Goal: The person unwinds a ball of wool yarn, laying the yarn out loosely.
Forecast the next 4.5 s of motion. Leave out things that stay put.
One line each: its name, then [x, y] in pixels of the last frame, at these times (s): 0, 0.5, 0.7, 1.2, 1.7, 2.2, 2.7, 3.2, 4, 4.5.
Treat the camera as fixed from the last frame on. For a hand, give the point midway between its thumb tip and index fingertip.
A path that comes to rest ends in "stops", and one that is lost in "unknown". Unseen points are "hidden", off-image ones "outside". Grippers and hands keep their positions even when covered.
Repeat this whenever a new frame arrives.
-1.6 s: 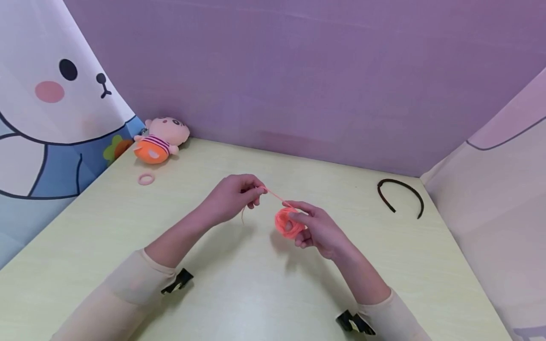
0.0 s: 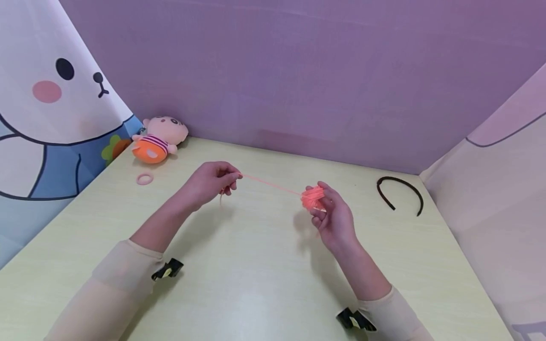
coral pink ball of yarn: [313, 199] [321, 196] [314, 198] [286, 211] [284, 214] [289, 212] [296, 207] stops
left hand: [237, 177] [227, 177] [230, 175] [265, 203] [268, 218] [259, 200] [261, 202] [256, 198] [235, 190] [252, 200]
right hand: [320, 188] [329, 185] [321, 186] [293, 198] [289, 204] [291, 198] [298, 191] stops

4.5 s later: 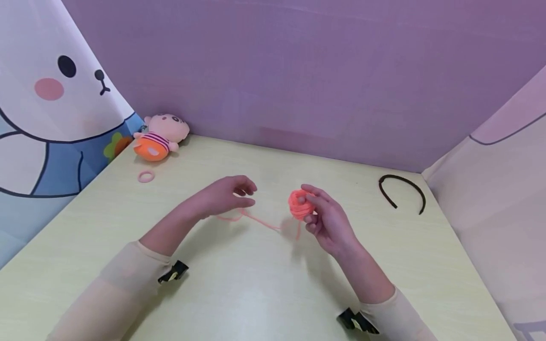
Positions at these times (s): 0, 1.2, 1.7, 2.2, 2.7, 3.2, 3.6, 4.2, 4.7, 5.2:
left hand: [253, 198] [272, 205] [263, 184] [260, 175] [264, 175] [262, 175] [250, 170] [242, 180] [273, 212] [294, 226]
right hand: [303, 191] [303, 191] [298, 196] [299, 196] [297, 199] [301, 195] [315, 189] [316, 187] [312, 186] [313, 183]

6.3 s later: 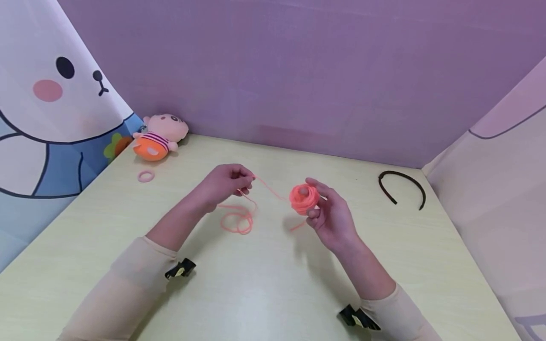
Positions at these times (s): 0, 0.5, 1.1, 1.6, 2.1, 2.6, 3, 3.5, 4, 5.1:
coral pink ball of yarn: [304, 199] [302, 201] [302, 205] [297, 204] [288, 208] [293, 207] [301, 201] [304, 202] [300, 203] [289, 210]
left hand: [251, 180] [232, 157] [220, 148] [250, 179] [277, 203] [270, 188] [262, 182] [243, 170] [230, 166] [264, 196]
right hand: [310, 184] [304, 187] [303, 191] [302, 189] [292, 192] [296, 190] [307, 186] [306, 187] [303, 189] [292, 195]

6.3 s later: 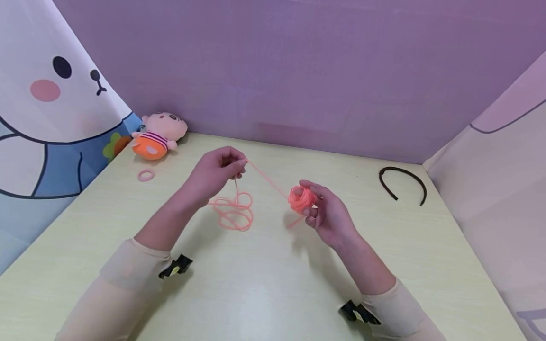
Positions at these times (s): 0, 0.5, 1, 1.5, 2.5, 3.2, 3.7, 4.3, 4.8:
left hand: [244, 163] [238, 162] [277, 210] [273, 220] [243, 159] [220, 142] [247, 168] [282, 212] [269, 206]

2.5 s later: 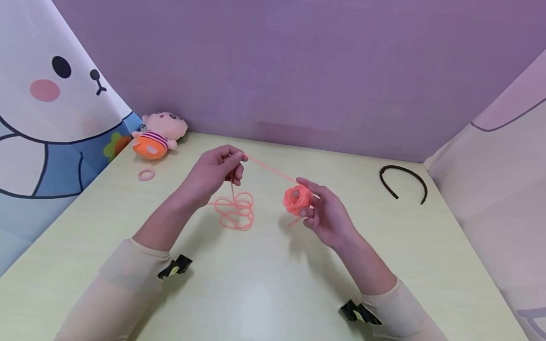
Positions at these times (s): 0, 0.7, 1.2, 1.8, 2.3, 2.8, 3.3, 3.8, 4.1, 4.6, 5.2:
coral pink ball of yarn: [297, 200] [303, 197] [301, 198] [299, 197] [299, 197] [299, 196] [301, 197] [301, 198] [300, 199] [310, 190] [307, 189]
left hand: [243, 158] [220, 141] [247, 167] [282, 211] [269, 205] [250, 190] [242, 159] [243, 154] [239, 151] [219, 145] [255, 177]
right hand: [301, 184] [305, 182] [302, 185] [301, 183] [301, 183] [302, 183] [306, 181] [301, 185] [302, 187] [317, 176] [316, 176]

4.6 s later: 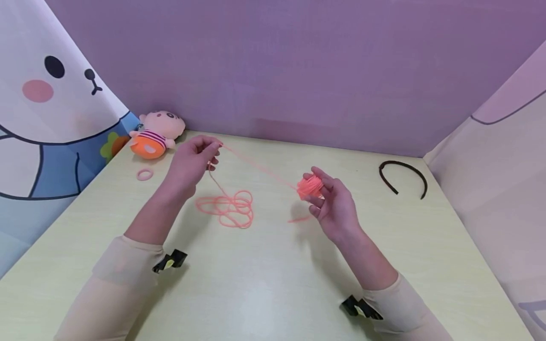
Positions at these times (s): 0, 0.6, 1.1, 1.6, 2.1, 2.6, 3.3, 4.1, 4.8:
coral pink ball of yarn: [310, 188] [306, 187] [301, 187] [306, 193] [305, 193] [301, 196] [304, 197] [306, 197] [300, 199]
left hand: [217, 144] [254, 175] [290, 217] [288, 228] [275, 209] [257, 182] [232, 149] [221, 146] [279, 206]
right hand: [316, 174] [316, 173] [310, 172] [309, 177] [308, 179] [304, 181] [306, 177] [305, 180] [299, 182]

